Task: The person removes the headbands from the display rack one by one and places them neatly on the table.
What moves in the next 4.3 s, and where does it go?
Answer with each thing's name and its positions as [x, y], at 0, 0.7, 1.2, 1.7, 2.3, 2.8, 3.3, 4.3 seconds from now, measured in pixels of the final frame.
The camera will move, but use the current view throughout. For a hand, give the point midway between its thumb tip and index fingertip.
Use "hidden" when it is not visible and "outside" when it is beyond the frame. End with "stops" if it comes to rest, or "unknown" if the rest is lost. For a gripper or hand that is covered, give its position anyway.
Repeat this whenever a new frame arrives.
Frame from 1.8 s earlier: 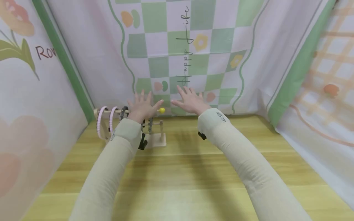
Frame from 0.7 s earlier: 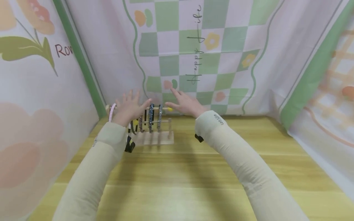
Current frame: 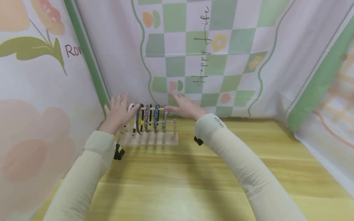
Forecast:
left hand: [140, 98] [129, 105] [125, 110] [122, 118] [125, 127] [128, 132] [129, 136] [132, 139]
right hand: [174, 98] [172, 101] [170, 102] [170, 103] [170, 104] [171, 105] [170, 107] [170, 109]

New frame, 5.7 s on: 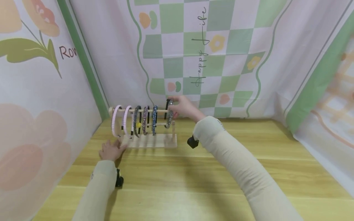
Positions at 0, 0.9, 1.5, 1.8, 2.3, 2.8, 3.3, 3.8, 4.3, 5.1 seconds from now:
silver rhinestone black headband: [169, 114] [179, 110] [193, 110] [195, 112] [198, 120] [198, 127] [197, 131] [195, 133] stops
right hand: [175, 102] [188, 98] [206, 99] [210, 104] [213, 114] [211, 122] [211, 129] [210, 135] [207, 141] [209, 139]

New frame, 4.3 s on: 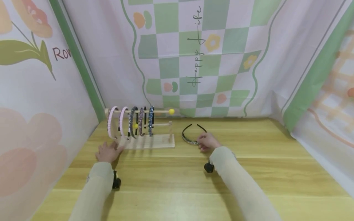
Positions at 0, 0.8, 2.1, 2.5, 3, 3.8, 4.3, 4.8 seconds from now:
right hand: [204, 141] [206, 139] [191, 102] [181, 99] [170, 101] [158, 110] [155, 112] [157, 110]

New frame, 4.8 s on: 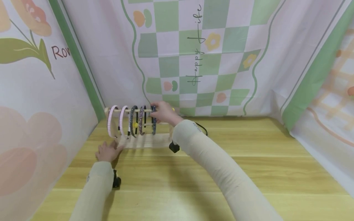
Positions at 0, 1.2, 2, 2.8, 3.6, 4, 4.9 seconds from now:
blue rhinestone black headband: [154, 120] [167, 106] [191, 104] [211, 109] [222, 121] [224, 126] [224, 132]
right hand: [157, 109] [175, 95] [202, 94] [226, 102] [237, 116] [239, 124] [238, 137]

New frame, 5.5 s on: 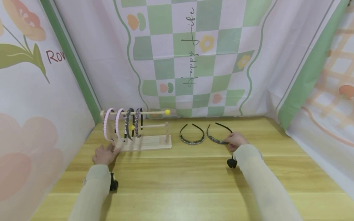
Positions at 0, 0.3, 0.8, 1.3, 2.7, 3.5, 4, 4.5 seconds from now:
right hand: [233, 140] [232, 138] [226, 124] [207, 107] [160, 98] [144, 108] [141, 113] [143, 114]

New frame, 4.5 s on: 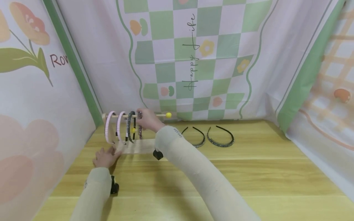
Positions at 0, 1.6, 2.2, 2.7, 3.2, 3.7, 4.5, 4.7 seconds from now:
pink-purple rhinestone black headband: [140, 125] [163, 110] [178, 107] [196, 107] [213, 107] [228, 110] [244, 122] [246, 126]
right hand: [144, 116] [171, 99] [190, 97] [209, 98] [229, 99] [245, 103] [262, 119] [264, 123]

